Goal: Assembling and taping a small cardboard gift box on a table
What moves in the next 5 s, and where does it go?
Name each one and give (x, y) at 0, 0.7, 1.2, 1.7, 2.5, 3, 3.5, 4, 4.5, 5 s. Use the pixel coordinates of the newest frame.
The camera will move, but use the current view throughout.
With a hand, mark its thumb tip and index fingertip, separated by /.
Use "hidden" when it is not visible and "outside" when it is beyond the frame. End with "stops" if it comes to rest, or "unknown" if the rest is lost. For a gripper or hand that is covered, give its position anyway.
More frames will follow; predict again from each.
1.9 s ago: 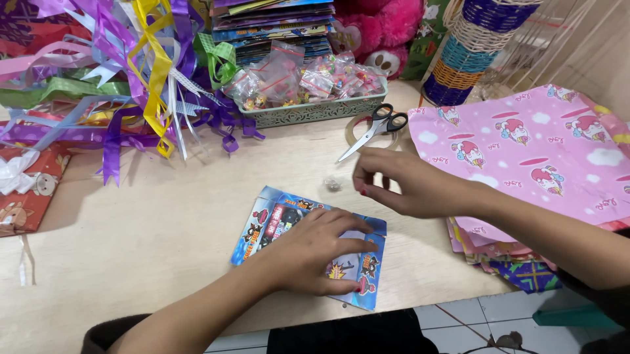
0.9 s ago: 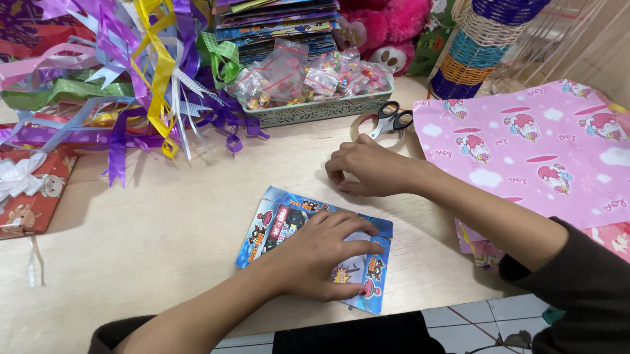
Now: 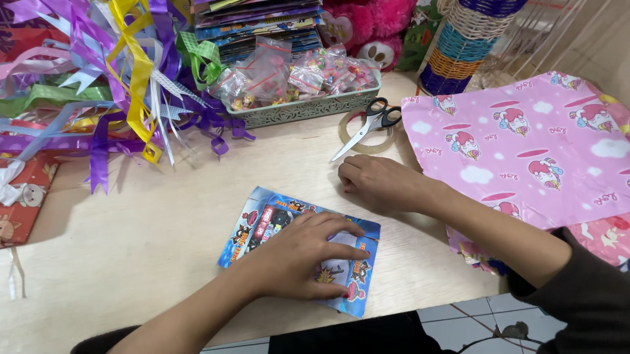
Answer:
blue printed cardboard box: (300, 250) (297, 252) (293, 254) (281, 252) (279, 253) (273, 261) (271, 255) (272, 258) (272, 259) (271, 267)
left hand: (345, 294)/(368, 260) (339, 296)/(358, 232) (356, 281)/(351, 215) (342, 288)/(327, 189) (332, 298)/(326, 195) (331, 288)/(308, 212) (341, 255)/(291, 187) (346, 258)/(291, 190) (343, 260)/(294, 190) (328, 295)/(321, 198)
right hand: (346, 188)/(351, 183) (345, 180)/(345, 173) (340, 189)/(352, 178) (343, 271)/(344, 273) (339, 280)/(346, 286) (347, 237)/(350, 242) (350, 223)/(347, 214) (340, 236)/(347, 204) (349, 232)/(348, 213) (338, 265)/(332, 266)

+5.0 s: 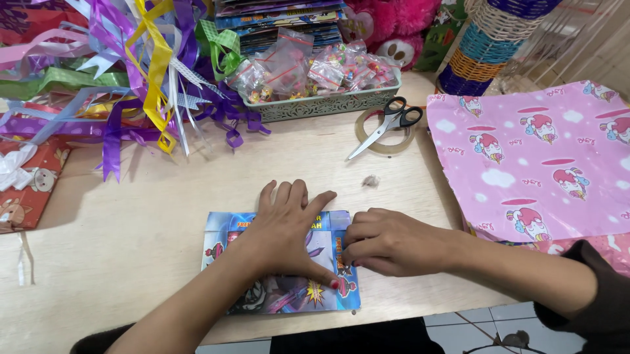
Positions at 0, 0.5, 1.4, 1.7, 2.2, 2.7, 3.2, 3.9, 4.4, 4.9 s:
blue printed cardboard box: (281, 262) (281, 262) (281, 262) (282, 262) (282, 262) (283, 262) (284, 254) (374, 307) (366, 305) (353, 314)
left hand: (338, 292)/(333, 194) (333, 288)/(340, 190) (332, 291)/(340, 190) (332, 292)/(340, 191) (333, 292)/(341, 191) (333, 291)/(341, 191) (351, 243)/(320, 171) (355, 268)/(352, 264) (349, 256)/(347, 264) (343, 263)/(342, 270)
right hand: (351, 262)/(344, 264) (351, 262)/(348, 266) (353, 259)/(346, 265) (354, 258)/(341, 264) (355, 256)/(347, 266) (354, 258)/(346, 267) (362, 244)/(360, 215) (393, 241)/(370, 235) (387, 239)/(366, 230) (383, 249)/(358, 241)

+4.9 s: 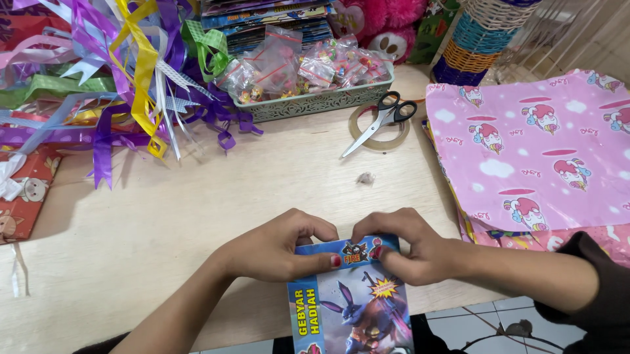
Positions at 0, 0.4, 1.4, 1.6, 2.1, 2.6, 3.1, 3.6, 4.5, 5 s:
blue printed cardboard box: (350, 315) (332, 312) (327, 315) (326, 315) (324, 316) (325, 315) (285, 293) (294, 297) stops
left hand: (338, 263)/(339, 270) (333, 256)/(333, 265) (335, 262)/(331, 271) (335, 263)/(331, 271) (333, 262)/(325, 271) (336, 264)/(327, 270) (321, 238)/(320, 206) (333, 245)/(327, 175) stops
right hand: (379, 248)/(353, 241) (359, 252)/(345, 253) (357, 256)/(352, 258) (357, 256)/(350, 257) (355, 255)/(346, 255) (355, 254)/(347, 257) (352, 247)/(339, 238) (359, 249)/(341, 241) (351, 236)/(345, 242) (348, 239)/(349, 240)

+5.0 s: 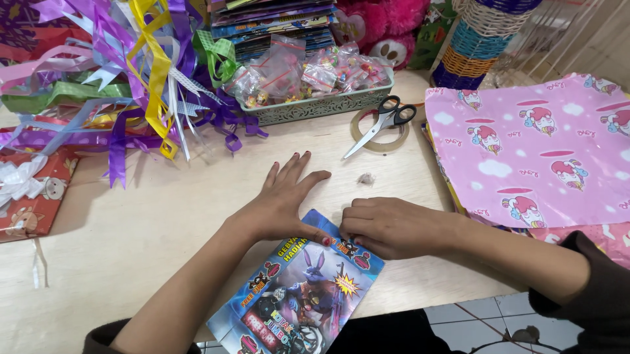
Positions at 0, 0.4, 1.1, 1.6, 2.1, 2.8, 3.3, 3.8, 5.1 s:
blue printed cardboard box: (297, 296) (298, 297) (296, 294) (295, 295) (295, 296) (305, 288) (307, 284) (307, 286) (305, 270)
right hand: (350, 238)/(351, 240) (351, 239)/(350, 242) (350, 235)/(349, 240) (349, 238)/(351, 240) (346, 237)/(345, 238) (353, 222)/(357, 228) (361, 217)/(363, 224) (363, 223)/(364, 232) (382, 202)/(382, 206)

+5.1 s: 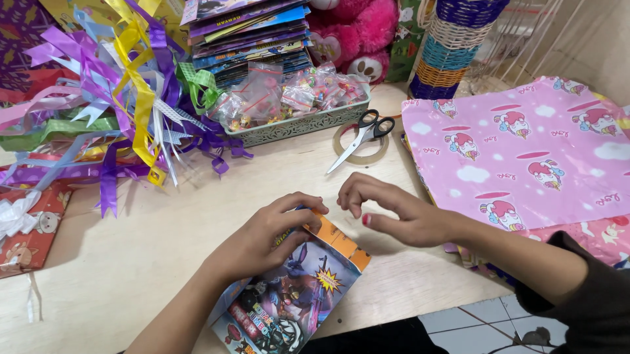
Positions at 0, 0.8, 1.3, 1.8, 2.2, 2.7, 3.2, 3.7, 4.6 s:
blue printed cardboard box: (289, 287) (290, 289) (300, 284) (321, 260) (311, 256) (228, 247) (277, 266) (311, 257) (306, 266)
left hand: (309, 233)/(316, 234) (316, 231)/(321, 208) (309, 220)/(307, 202) (299, 202)/(293, 190) (294, 198)/(293, 187) (255, 192)/(274, 183) (257, 188)/(269, 164) (242, 180)/(252, 177) (353, 303)/(343, 216)
right hand: (358, 216)/(359, 219) (351, 195)/(356, 191) (353, 190)/(351, 181) (357, 183)/(354, 181) (366, 171)/(353, 168) (342, 199)/(330, 148) (340, 221)/(341, 203) (355, 211)/(343, 198) (386, 262)/(357, 252)

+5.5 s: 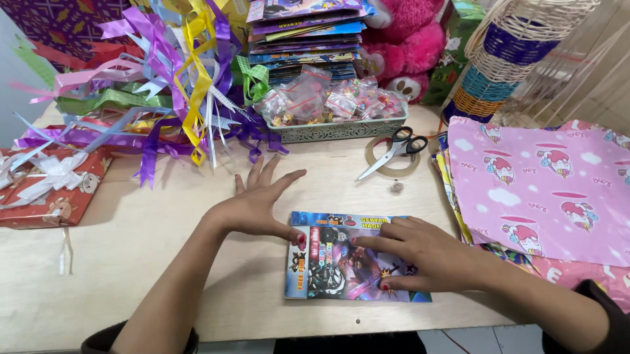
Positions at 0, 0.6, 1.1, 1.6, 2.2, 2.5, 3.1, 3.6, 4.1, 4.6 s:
blue printed cardboard box: (356, 256) (369, 256) (394, 260) (395, 248) (332, 304) (332, 306) (327, 308) (327, 302) (329, 303) (323, 298)
left hand: (302, 243)/(305, 173) (304, 263)/(310, 185) (336, 239)/(341, 210) (364, 300)/(364, 207) (339, 266)/(355, 238) (352, 267)/(358, 189) (354, 260)/(348, 205) (354, 252)/(351, 203) (357, 250)/(351, 204) (351, 248)/(352, 207)
right hand: (379, 284)/(355, 243) (392, 288)/(365, 251) (381, 308)/(359, 225) (386, 302)/(428, 225) (376, 261)/(356, 251) (378, 260)/(358, 249) (376, 250)/(361, 253) (377, 249)/(375, 253) (370, 245)/(368, 249) (394, 240)/(396, 249)

